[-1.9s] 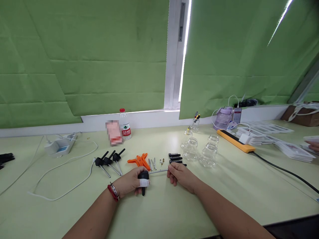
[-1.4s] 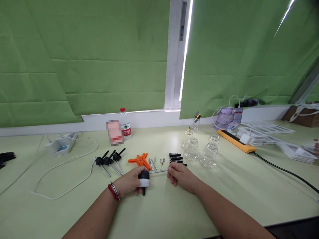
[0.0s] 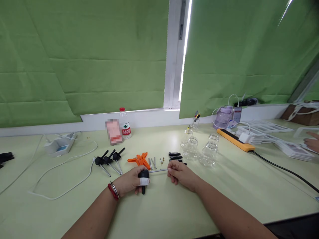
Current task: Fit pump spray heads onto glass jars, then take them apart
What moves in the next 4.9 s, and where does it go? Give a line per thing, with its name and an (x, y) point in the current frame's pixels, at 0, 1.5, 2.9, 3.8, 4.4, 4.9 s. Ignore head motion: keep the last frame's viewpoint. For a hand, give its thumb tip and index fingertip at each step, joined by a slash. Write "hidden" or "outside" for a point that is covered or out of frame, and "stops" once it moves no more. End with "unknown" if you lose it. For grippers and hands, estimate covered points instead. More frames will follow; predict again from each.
black pump spray head with metal tube: (145, 174) (145, 175) (124, 163) stops
black pump spray head with metal tube: (116, 156) (116, 156) (116, 156) (115, 157) (109, 155) (114, 152)
left hand: (151, 181)/(150, 176) (152, 180)/(152, 174) (116, 159)/(121, 153) (110, 165)/(115, 160) (107, 162)/(110, 158) (116, 151)/(116, 153)
right hand: (167, 169)/(170, 172) (168, 167)/(170, 175) (168, 166)/(163, 162) (168, 171)/(163, 169) (168, 171)/(167, 174) (168, 172)/(167, 175)

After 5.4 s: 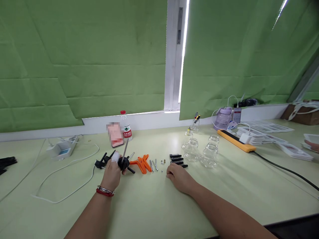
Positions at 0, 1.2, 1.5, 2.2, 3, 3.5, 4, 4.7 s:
black pump spray head with metal tube: hidden (146, 186) (147, 183) (146, 178) stops
right hand: (169, 174)/(169, 178) (170, 166)/(169, 168) (168, 166)/(170, 169) (169, 170)/(168, 168) (169, 171)/(169, 169) (168, 170)/(169, 171) (168, 169)/(171, 175) (168, 167)/(172, 174)

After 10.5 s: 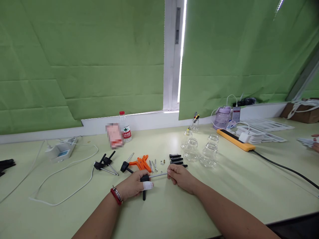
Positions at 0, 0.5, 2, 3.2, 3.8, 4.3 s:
black pump spray head with metal tube: (145, 179) (145, 179) (119, 168) stops
black pump spray head with metal tube: (107, 161) (107, 161) (107, 160) (105, 150) (127, 152) (130, 163)
left hand: (154, 183)/(151, 183) (154, 183)/(151, 182) (112, 163)/(112, 165) (110, 154)/(100, 148) (129, 160)/(130, 150) (132, 166)/(137, 162)
right hand: (167, 171)/(170, 177) (167, 170)/(170, 178) (167, 172)/(168, 175) (168, 165)/(162, 164) (173, 173)/(170, 175) (177, 178)/(176, 178)

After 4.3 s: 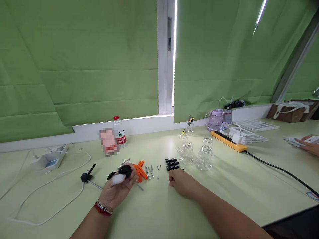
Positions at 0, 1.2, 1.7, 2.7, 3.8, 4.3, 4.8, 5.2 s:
black pump spray head with metal tube: (125, 173) (138, 183) stops
left hand: (127, 175)/(132, 170) (143, 188)/(144, 180) (138, 199)/(145, 180) (146, 189)/(145, 182) (145, 189)/(145, 182) (146, 189)/(145, 182) (146, 186)/(145, 181) (146, 186)/(145, 180)
right hand: (174, 184)/(173, 184) (165, 178)/(166, 177) (165, 175)/(166, 176) (165, 176)/(167, 177) (164, 176)/(169, 180) (163, 173)/(168, 182) stops

